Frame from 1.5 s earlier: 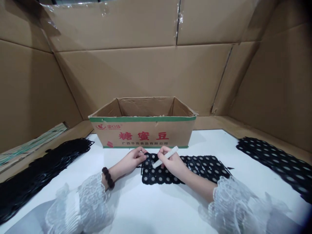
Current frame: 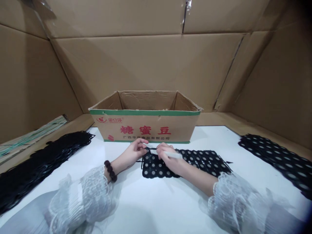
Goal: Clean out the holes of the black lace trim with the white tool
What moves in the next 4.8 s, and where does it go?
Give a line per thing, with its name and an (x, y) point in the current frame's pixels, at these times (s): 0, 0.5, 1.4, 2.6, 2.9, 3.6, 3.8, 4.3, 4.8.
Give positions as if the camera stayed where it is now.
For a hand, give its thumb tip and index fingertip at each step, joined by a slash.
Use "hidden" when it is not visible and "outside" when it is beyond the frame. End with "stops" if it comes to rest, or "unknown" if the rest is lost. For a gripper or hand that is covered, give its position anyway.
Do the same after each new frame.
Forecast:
white pen-shaped tool: (167, 154) (166, 150) (169, 153) (164, 151) (167, 152) (169, 151) (169, 151) (161, 157) (167, 155)
left hand: (149, 151)/(148, 144) (149, 149)/(145, 142) (150, 158)/(152, 143) (149, 150)/(147, 142) (149, 149)/(147, 141) (149, 152)/(147, 142) (149, 152)/(147, 142) (148, 154)/(145, 142) (147, 154)/(144, 143)
right hand: (157, 148)/(160, 159) (159, 145)/(164, 160) (161, 147)/(166, 162) (157, 145)/(158, 156) (159, 146)/(160, 162) (160, 146)/(160, 160) (160, 146)/(160, 160) (154, 152)/(154, 157) (160, 147)/(163, 160)

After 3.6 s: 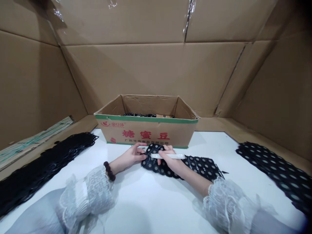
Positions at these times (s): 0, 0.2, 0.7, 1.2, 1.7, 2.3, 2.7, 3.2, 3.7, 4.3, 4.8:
black perforated lace strip: (181, 166) (181, 166) (181, 164) (182, 166) (181, 166) (175, 167) (173, 168) stops
white pen-shaped tool: (167, 156) (168, 156) (159, 161) (165, 159) (160, 161) (172, 154) (164, 155) (164, 158) (160, 160) (162, 160) (165, 159)
left hand: (148, 156)/(147, 146) (148, 156)/(147, 146) (147, 158)/(145, 146) (146, 158)/(144, 146) (145, 161)/(143, 148) (142, 160)/(142, 159) (143, 154)/(141, 156) (144, 157)/(143, 158) (144, 156)/(144, 158) (144, 162)/(142, 154) (144, 157)/(141, 148)
right hand: (159, 150)/(159, 164) (159, 150)/(159, 163) (153, 156)/(153, 161) (159, 151)/(161, 165) (152, 157)/(154, 169) (160, 148)/(162, 160) (154, 151)/(158, 162) (156, 152)/(159, 163) (152, 153)/(155, 162) (153, 156)/(158, 168) (155, 153)/(157, 166)

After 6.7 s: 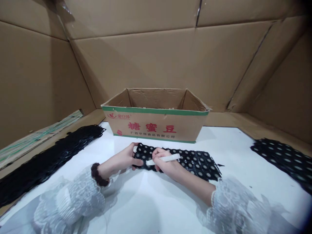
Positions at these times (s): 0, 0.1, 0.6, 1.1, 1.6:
white pen-shaped tool: (163, 160) (160, 162) (170, 147) (167, 151) (168, 150)
left hand: (145, 163)/(142, 147) (145, 163)/(143, 149) (143, 152)/(141, 148) (151, 149)/(151, 145) (150, 148)/(148, 140)
right hand: (154, 157)/(158, 170) (151, 158)/(156, 171) (162, 142)/(165, 155) (159, 144)/(161, 156) (160, 144)/(163, 157)

